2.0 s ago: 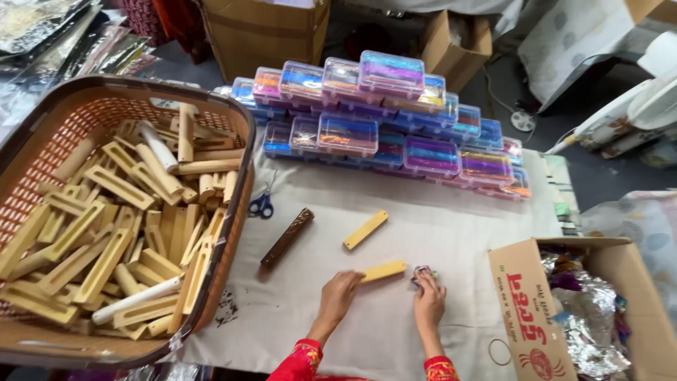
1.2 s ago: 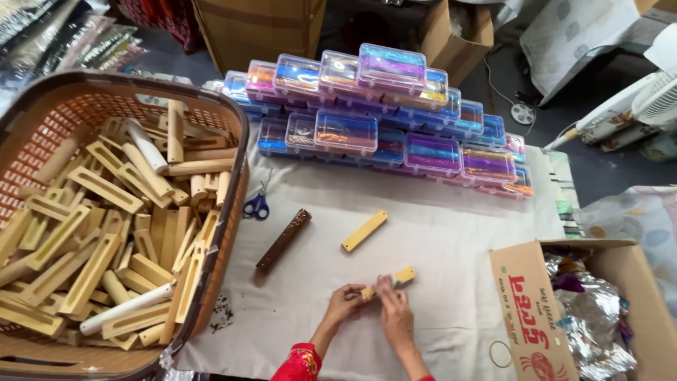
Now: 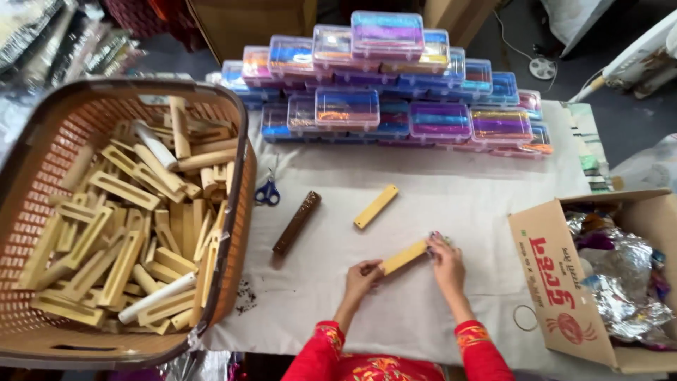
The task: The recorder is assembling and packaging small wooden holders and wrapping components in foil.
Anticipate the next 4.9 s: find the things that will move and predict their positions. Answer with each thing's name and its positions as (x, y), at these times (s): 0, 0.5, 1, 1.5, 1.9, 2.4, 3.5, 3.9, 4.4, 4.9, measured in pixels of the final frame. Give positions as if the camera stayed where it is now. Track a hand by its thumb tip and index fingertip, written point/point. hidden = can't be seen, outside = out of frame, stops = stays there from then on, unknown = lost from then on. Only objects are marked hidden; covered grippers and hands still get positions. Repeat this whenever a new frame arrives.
light wooden slotted holder: (403, 257) (401, 258) (405, 261) (403, 258) (407, 255) (407, 256) (399, 240) (393, 245) stops
small crumpled patterned cloth: (438, 243) (442, 258) (398, 268) (397, 266) (390, 263) (392, 267) (394, 246) (411, 235) (426, 230) (398, 242)
left hand: (380, 268)/(380, 261) (381, 266)/(369, 242) (381, 274)/(381, 265) (378, 271)/(380, 262) (378, 270)/(381, 260) (380, 269)/(382, 260) (372, 252)/(375, 251) (381, 261)/(375, 249) (379, 264)/(376, 259) (366, 253)/(376, 273)
right hand: (437, 254)/(428, 237) (433, 275)/(433, 261) (394, 272)/(393, 258) (392, 268)/(394, 259) (390, 281)/(380, 258) (392, 281)/(382, 258) (397, 263)/(391, 242) (408, 250)/(400, 231) (429, 239)/(420, 222) (402, 251)/(397, 238)

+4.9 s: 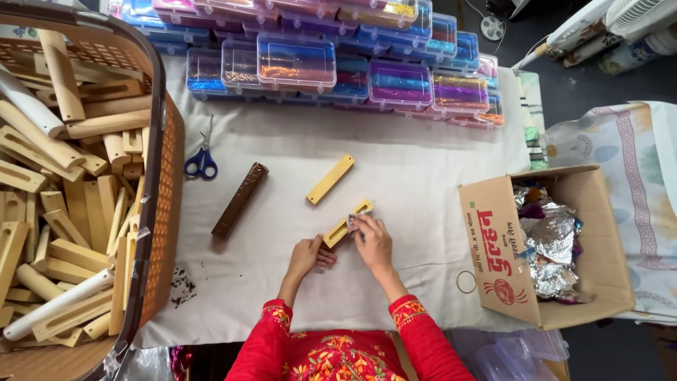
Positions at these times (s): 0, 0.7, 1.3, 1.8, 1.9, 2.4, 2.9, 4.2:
light wooden slotted holder: (347, 224) (357, 237) (359, 237) (358, 237) (362, 234) stops
small crumpled patterned cloth: (355, 222) (332, 254) (360, 234) (382, 227) (349, 243) (376, 229) (378, 227) (360, 242)
left hand: (320, 233)/(331, 252) (328, 240)/(334, 241) (341, 256)/(336, 238) (341, 255)/(337, 239) (339, 254)/(336, 238) (343, 245)/(341, 245) (345, 255)/(342, 243) (339, 246)/(341, 252)
right hand: (359, 232)/(354, 219) (339, 262)/(337, 251) (362, 245)/(357, 229) (380, 246)/(374, 222) (362, 256)/(351, 234) (379, 242)/(371, 223) (379, 243)/(371, 223) (369, 259)/(355, 242)

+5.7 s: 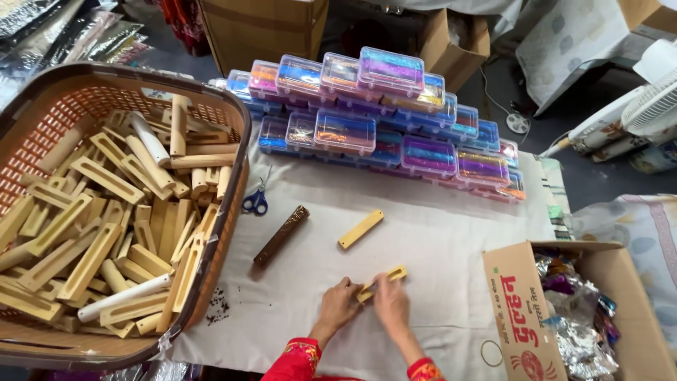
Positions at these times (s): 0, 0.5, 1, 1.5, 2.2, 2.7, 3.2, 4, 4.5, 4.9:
small crumpled patterned cloth: (379, 284) (405, 282) (385, 276) (376, 287) (401, 317) (362, 290) (365, 287) (397, 273) (412, 275) (424, 296)
left hand: (360, 301)/(362, 286) (368, 301)/(366, 284) (359, 293)/(364, 302) (362, 290)/(366, 299) (356, 299)/(352, 277) (360, 300)/(356, 286) (362, 299)/(358, 286) (352, 295)/(348, 268) (358, 296)/(360, 284) (366, 306)/(365, 282)
right hand: (378, 288)/(378, 279) (404, 270)/(407, 264) (381, 289)/(376, 273) (374, 308)/(369, 284) (392, 324)/(410, 303) (374, 300)/(364, 283) (374, 303)/(366, 283) (395, 286)/(388, 270) (417, 282)/(413, 266) (419, 304)/(421, 294)

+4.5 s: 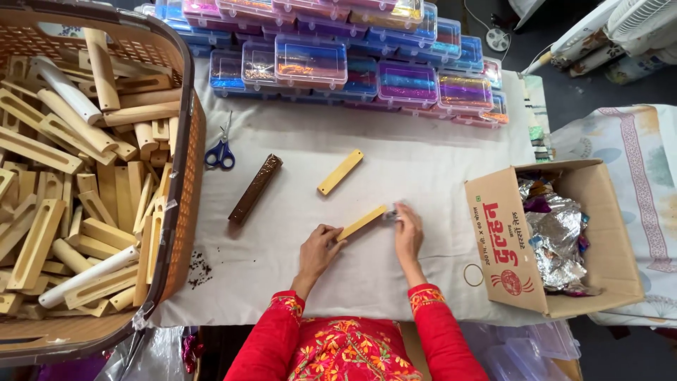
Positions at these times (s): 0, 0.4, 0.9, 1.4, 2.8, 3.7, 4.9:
small crumpled patterned cloth: (394, 214) (407, 233) (383, 218) (382, 217) (346, 238) (370, 223) (375, 213)
left hand: (340, 242)/(341, 229) (349, 250)/(346, 227) (349, 253)/(341, 221) (348, 252)/(343, 226) (335, 245)/(328, 214) (343, 248)/(337, 221) (347, 247)/(341, 223)
right hand: (398, 220)/(394, 205) (401, 241)/(403, 231) (388, 236)/(376, 218) (388, 231)/(377, 214) (360, 248)/(347, 233) (373, 231)/(373, 218) (383, 218)/(380, 208)

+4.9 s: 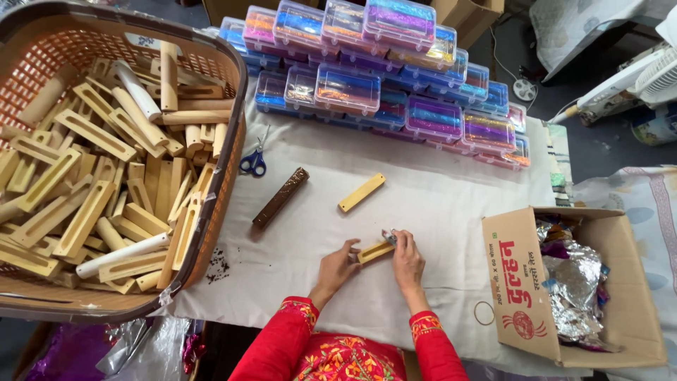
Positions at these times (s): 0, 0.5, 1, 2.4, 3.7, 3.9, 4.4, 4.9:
light wooden slotted holder: (378, 250) (362, 229) (323, 253) (319, 190) stops
light wooden slotted holder: (361, 193) (361, 193) (361, 193) (355, 252) (370, 235) (375, 234) (373, 234) (377, 230)
small crumpled patterned cloth: (391, 236) (418, 259) (414, 262) (414, 263) (391, 218) (380, 224) (394, 224) (377, 227)
left hand: (360, 266)/(357, 241) (335, 252)/(331, 246) (295, 294)/(266, 308) (340, 269)/(338, 254) (355, 247)/(356, 239) (355, 246)/(356, 239) (353, 238)/(356, 238) (353, 240)/(357, 238)
right hand: (399, 242)/(397, 232) (417, 270)/(415, 260) (414, 271)/(413, 263) (411, 270)/(413, 263) (394, 232)/(387, 212) (381, 241)/(377, 221) (396, 239)/(387, 219) (382, 247)/(372, 225)

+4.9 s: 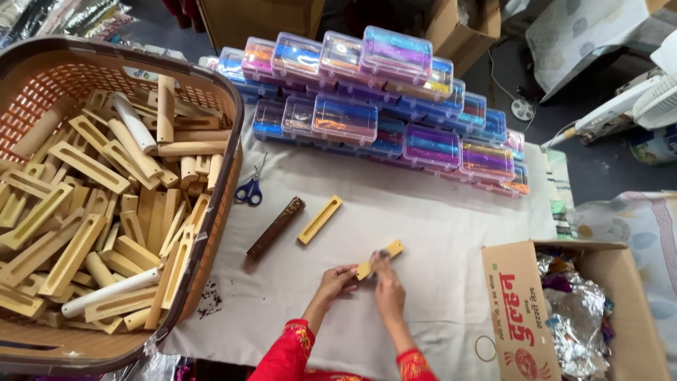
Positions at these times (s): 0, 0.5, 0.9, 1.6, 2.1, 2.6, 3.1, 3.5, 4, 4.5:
light wooden slotted holder: (379, 260) (384, 260) (376, 261) (379, 273) (377, 275) (385, 272) (382, 272) stops
small crumpled patterned cloth: (379, 258) (371, 269) (404, 260) (394, 274) (392, 256) (364, 277) (382, 270) (385, 269) (361, 283) (392, 269)
right hand: (384, 279)/(373, 256) (374, 290)/(362, 267) (408, 271)/(406, 250) (392, 277)/(394, 268) (395, 266)/(393, 255) (369, 295)/(364, 276) (378, 274)/(379, 269) (382, 271)/(384, 267) (361, 285)/(363, 282) (384, 273)/(386, 270)

